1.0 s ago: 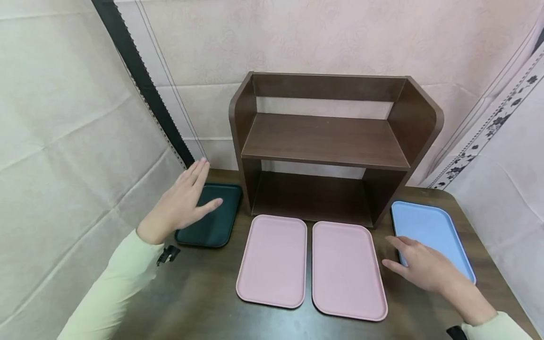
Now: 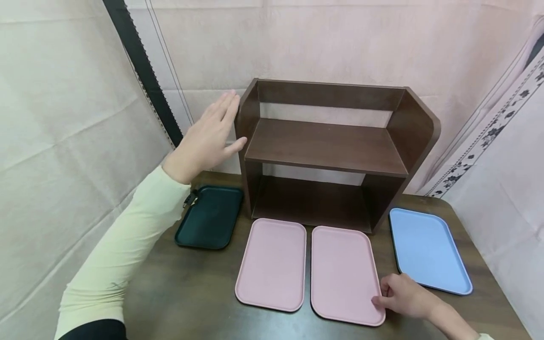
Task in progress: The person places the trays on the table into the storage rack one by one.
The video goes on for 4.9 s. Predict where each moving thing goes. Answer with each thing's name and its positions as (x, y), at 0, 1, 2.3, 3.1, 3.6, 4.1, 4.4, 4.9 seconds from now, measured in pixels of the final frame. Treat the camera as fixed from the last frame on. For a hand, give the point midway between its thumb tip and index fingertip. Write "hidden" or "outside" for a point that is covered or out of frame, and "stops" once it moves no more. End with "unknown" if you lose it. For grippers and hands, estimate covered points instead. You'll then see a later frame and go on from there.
pink tray: (346, 275) (348, 275) (343, 272) (337, 213) (313, 167) (296, 140) (288, 136) (283, 137)
right hand: (378, 303) (381, 303) (383, 296) (387, 239) (354, 192) (327, 160) (317, 154) (311, 154)

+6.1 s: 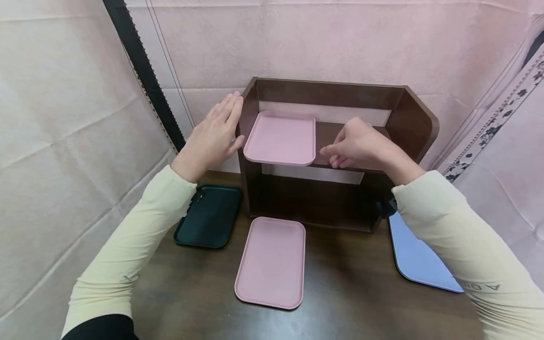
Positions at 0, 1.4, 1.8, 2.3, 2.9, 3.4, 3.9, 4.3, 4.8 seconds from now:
pink tray: (272, 263) (272, 263) (272, 263) (272, 263) (274, 261) (279, 264) (293, 270) (305, 276) (324, 277)
right hand: (324, 157) (322, 259) (313, 283) (302, 295) (299, 299) (310, 296) (327, 298) (345, 304) (372, 306)

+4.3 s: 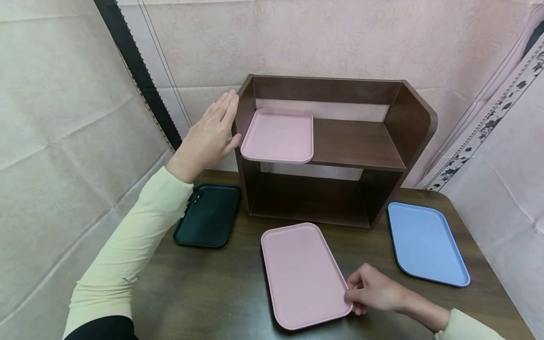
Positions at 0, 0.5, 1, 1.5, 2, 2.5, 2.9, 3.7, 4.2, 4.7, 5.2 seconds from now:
pink tray: (304, 275) (323, 275) (340, 263) (359, 248) (377, 220) (375, 183) (373, 156) (368, 141) stops
right hand: (346, 302) (372, 303) (395, 292) (422, 277) (442, 250) (429, 215) (416, 188) (405, 166) (400, 162) (401, 160) (400, 164)

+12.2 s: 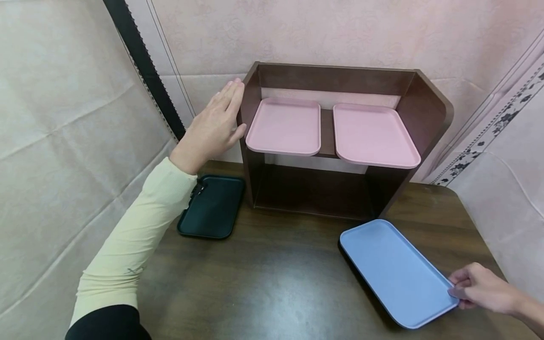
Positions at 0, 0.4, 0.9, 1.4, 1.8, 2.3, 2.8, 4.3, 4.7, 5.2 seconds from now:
blue tray: (397, 272) (378, 261) (351, 234) (328, 215) (313, 199) (297, 189) (286, 187) (282, 189) stops
right hand: (446, 291) (425, 282) (396, 260) (365, 240) (346, 223) (323, 211) (309, 207) (317, 208) (333, 207) (382, 147)

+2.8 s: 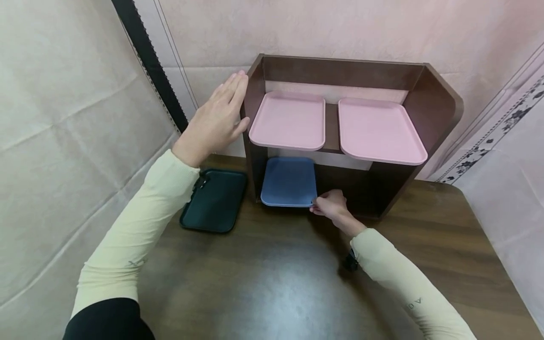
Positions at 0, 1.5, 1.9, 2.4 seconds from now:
right hand: (311, 203) (320, 204) (336, 203) (388, 143)

